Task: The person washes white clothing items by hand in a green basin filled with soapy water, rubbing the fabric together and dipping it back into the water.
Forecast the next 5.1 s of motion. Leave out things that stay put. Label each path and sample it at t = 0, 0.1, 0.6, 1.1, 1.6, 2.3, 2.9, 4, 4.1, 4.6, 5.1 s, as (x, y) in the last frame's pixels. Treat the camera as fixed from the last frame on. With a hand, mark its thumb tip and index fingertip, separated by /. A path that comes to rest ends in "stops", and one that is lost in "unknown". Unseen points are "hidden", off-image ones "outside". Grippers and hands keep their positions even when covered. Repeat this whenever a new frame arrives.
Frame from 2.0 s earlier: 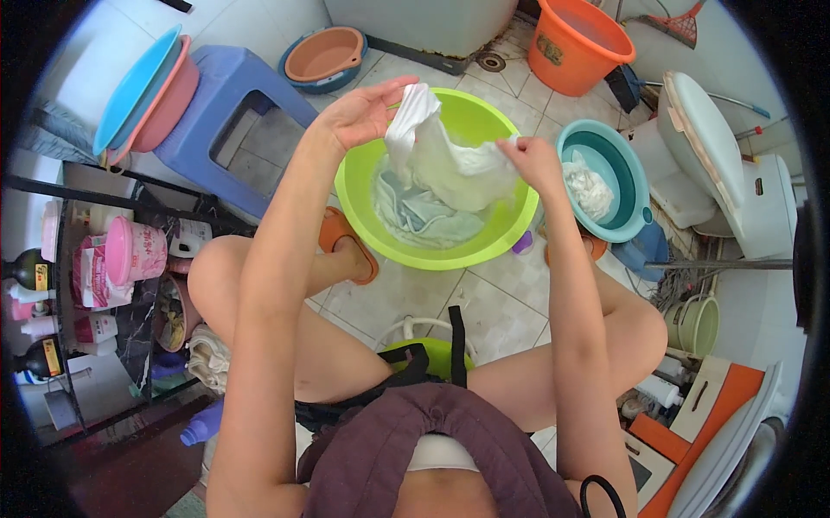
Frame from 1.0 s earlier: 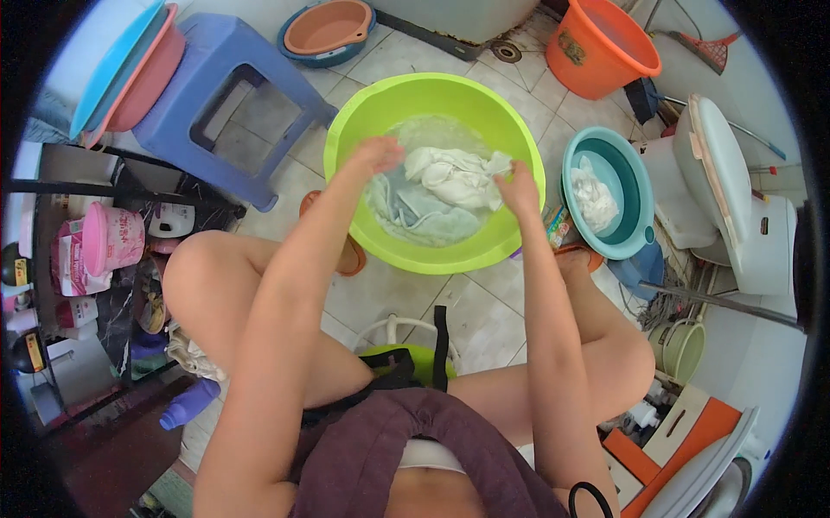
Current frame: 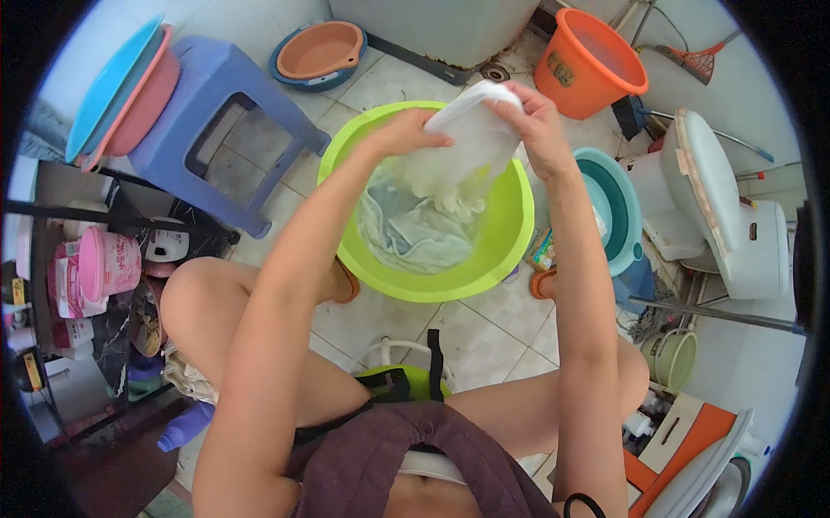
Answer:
white garment: (464, 149) (476, 136) (471, 144) (474, 110) (441, 190) (430, 185) (411, 178) (429, 176) (425, 174) (455, 204) (445, 187)
left hand: (449, 144)/(444, 137) (432, 146)/(425, 139) (473, 51)/(462, 48) (471, 20)/(494, 34) (416, 162)/(412, 155) (421, 169)/(429, 172) (409, 161)/(430, 164) (402, 152)/(408, 158) (402, 152)/(406, 156) (477, 268)/(447, 265) (419, 204)/(421, 202)
right hand: (497, 103)/(491, 95) (526, 81)/(521, 74) (597, 82)/(597, 69) (488, 123)/(465, 121) (455, 184)/(477, 167) (438, 181)/(450, 178) (390, 203)/(402, 186) (455, 179)/(456, 185) (466, 187)/(457, 203) (478, 174)/(443, 179) (453, 198)/(472, 191)

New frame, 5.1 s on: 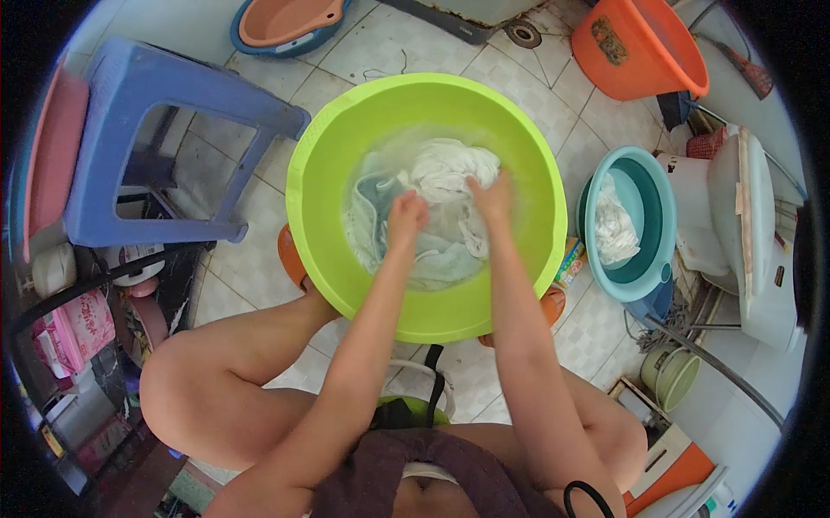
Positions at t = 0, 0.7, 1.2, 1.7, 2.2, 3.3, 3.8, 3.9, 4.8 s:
white garment: (451, 175) (447, 196) (419, 182) (429, 176) (436, 183) (421, 167) (417, 219) (430, 235) (434, 272)
left hand: (418, 199)/(420, 194) (434, 176)/(450, 177) (412, 161)/(425, 166) (405, 168)/(396, 160) (428, 171)/(443, 174) (408, 175)/(425, 149) (394, 219)/(424, 200) (395, 222)/(421, 207) (435, 283)/(437, 273)
right hand: (460, 187)/(484, 177) (469, 170)/(480, 179) (417, 201)/(421, 190) (468, 176)/(487, 170) (440, 201)/(448, 176) (440, 183)/(450, 175) (444, 238)/(453, 231) (467, 250)/(471, 245) (466, 274)/(470, 262)

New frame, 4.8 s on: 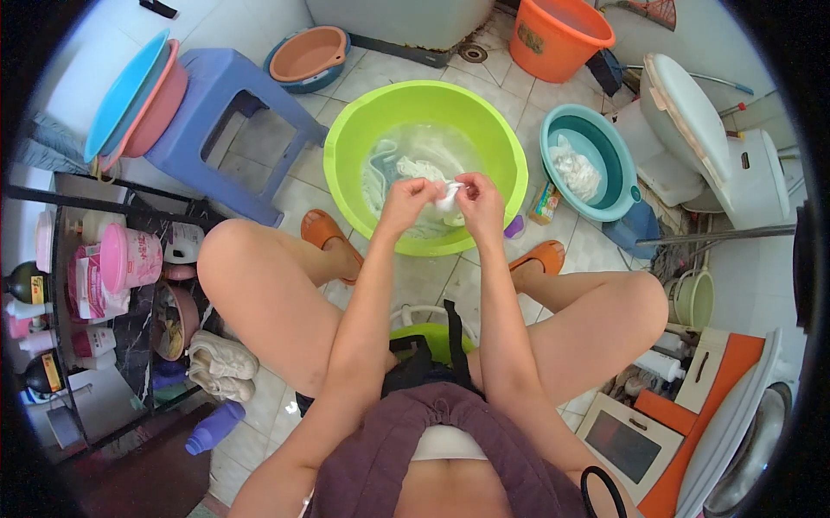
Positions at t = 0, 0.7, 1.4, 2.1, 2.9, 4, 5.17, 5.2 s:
left hand: (440, 192)/(440, 190) (446, 195)/(443, 187) (411, 181)/(410, 176) (409, 177)/(415, 174) (421, 181)/(432, 181) (373, 182)/(380, 179) (426, 179)/(438, 142) (431, 181)/(444, 145)
right hand: (462, 189)/(463, 181) (458, 189)/(455, 183) (446, 188)/(446, 185) (459, 187)/(458, 186) (453, 180)/(445, 180) (507, 177)/(506, 167) (472, 167)/(477, 145) (468, 168)/(474, 146)

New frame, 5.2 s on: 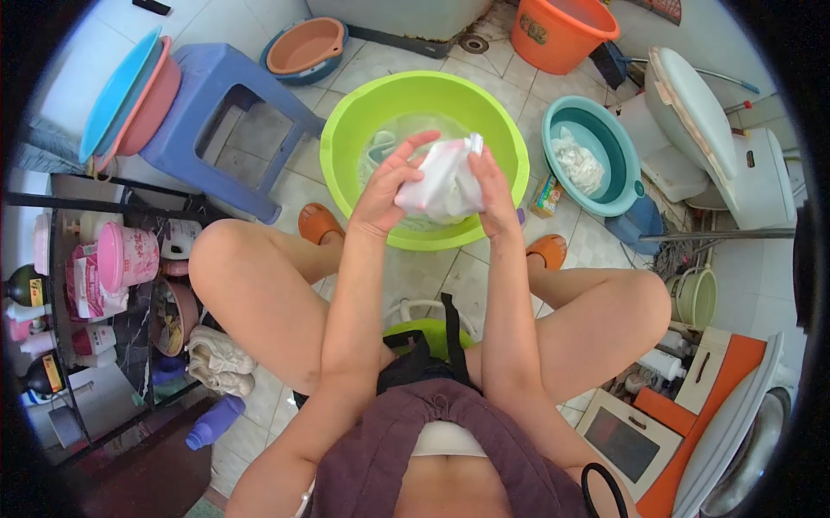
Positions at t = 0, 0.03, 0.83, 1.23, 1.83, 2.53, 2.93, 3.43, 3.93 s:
white garment: (444, 179) (444, 179) (445, 181) (435, 179) (442, 186) (478, 188) (486, 186) (443, 175) (421, 172)
purple soap bar: (521, 216) (521, 216) hidden hidden (512, 220) (517, 223) (535, 185) (494, 178) (443, 171)
left hand: (421, 173)/(433, 135) (425, 175)/(439, 137) (416, 151)/(435, 158) (410, 147)/(441, 155) (429, 168)/(441, 167) (465, 166)/(490, 172) (470, 163)/(498, 168) (441, 166)/(476, 166) (420, 163)/(457, 160)
right hand: (469, 160)/(475, 137) (464, 161)/(471, 138) (477, 161)/(469, 155) (477, 161)/(470, 156) (504, 221)/(514, 222) (513, 223)/(519, 222) (529, 174)/(539, 169) (460, 172)/(464, 166) (435, 162)/(443, 157)

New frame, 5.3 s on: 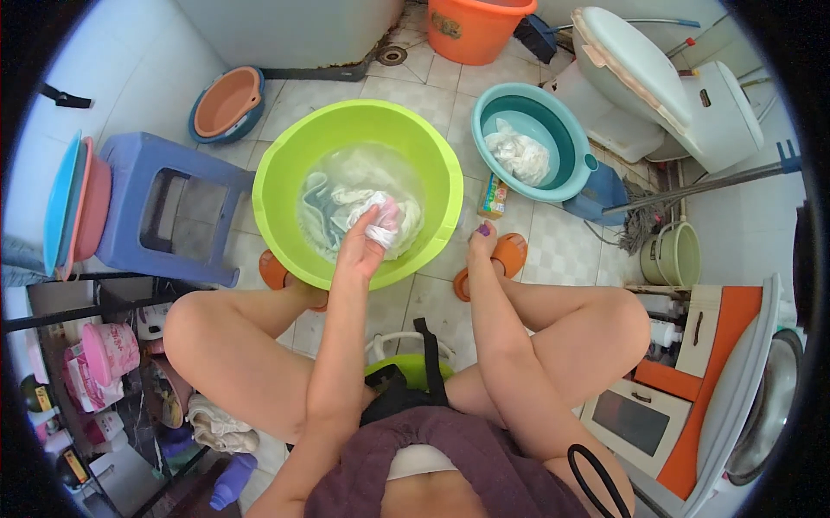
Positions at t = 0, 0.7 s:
left hand: (376, 209)/(381, 200) (367, 193)/(379, 190)
right hand: (474, 231)/(483, 221) (421, 167)/(415, 169)

